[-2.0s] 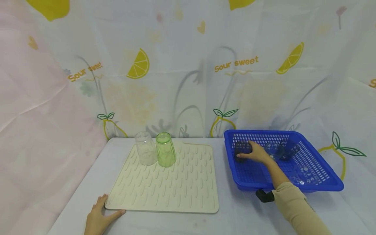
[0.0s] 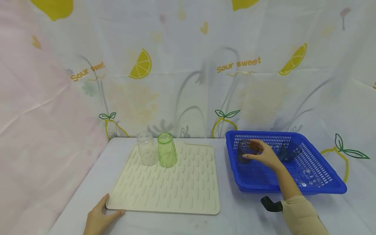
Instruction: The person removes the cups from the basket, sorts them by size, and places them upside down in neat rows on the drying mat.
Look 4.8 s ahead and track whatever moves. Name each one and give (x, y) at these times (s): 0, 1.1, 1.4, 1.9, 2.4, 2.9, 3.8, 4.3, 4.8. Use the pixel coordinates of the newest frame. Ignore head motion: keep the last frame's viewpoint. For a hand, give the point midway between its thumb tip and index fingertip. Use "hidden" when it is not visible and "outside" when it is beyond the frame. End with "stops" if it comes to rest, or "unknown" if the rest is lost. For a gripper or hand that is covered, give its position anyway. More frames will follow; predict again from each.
short amber glass: (247, 151) (240, 155) (232, 160) (216, 165) (208, 169) (206, 175) (204, 168) (207, 170) (206, 174)
left hand: (112, 204) (158, 172) (174, 167) (195, 166) (201, 167) (203, 168) (199, 164) (196, 170) (205, 180)
right hand: (245, 148) (239, 152) (230, 156) (213, 163) (206, 166) (204, 167) (202, 176) (211, 169) (205, 167)

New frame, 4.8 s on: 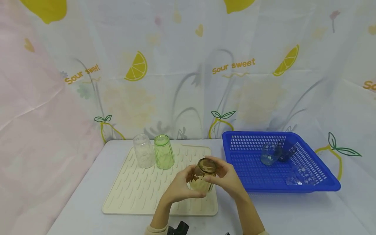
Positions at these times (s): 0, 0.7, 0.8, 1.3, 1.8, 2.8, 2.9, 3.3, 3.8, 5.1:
short amber glass: (203, 175) (199, 178) (198, 178) (193, 178) (190, 176) (174, 178) (171, 178) (162, 179) (144, 177) (127, 184)
left hand: (202, 181) (182, 185) (175, 187) (129, 198) (111, 211) stops
right hand: (202, 168) (191, 173) (190, 172) (187, 172) (184, 171) (169, 172) (166, 173) (155, 174) (137, 172) (118, 181)

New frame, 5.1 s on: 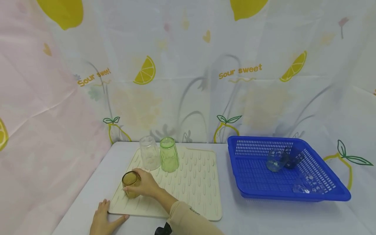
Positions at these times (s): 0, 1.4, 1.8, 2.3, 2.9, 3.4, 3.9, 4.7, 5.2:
right hand: (124, 181) (127, 188) (135, 186) (144, 184) (160, 175) (181, 170) (204, 165) (236, 156) (252, 150)

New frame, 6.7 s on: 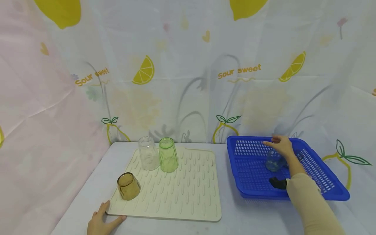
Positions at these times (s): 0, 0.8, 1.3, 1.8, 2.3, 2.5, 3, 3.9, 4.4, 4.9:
short pale gray-green glass: (274, 161) (274, 161) (272, 163) (265, 159) (262, 154) (262, 147) (264, 141) (264, 144) (262, 148) (256, 151)
right hand: (267, 139) (264, 150) (262, 155) (262, 157) (261, 153) (261, 145) (264, 138) (262, 140) (256, 150) (251, 152)

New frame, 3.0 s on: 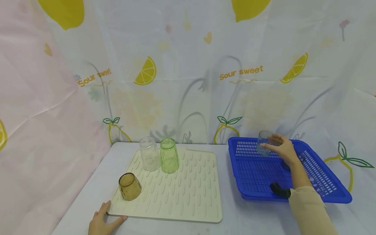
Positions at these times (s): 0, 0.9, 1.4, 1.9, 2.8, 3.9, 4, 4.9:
short pale gray-green glass: (266, 142) (265, 145) (263, 150) (258, 153) (233, 157) (219, 161) (219, 161) (213, 162)
right hand: (266, 139) (263, 141) (258, 151) (253, 153) (229, 160) (217, 164) (217, 164) (212, 166)

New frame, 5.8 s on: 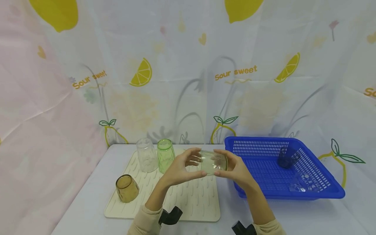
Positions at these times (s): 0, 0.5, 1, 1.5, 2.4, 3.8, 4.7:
short pale gray-green glass: (213, 163) (209, 163) (208, 166) (207, 168) (200, 173) (190, 177) (172, 181)
left hand: (200, 162) (203, 170) (207, 174) (195, 175) (136, 203) (109, 212) (109, 212)
right hand: (211, 162) (210, 158) (203, 162) (202, 164) (194, 171) (184, 173) (165, 177)

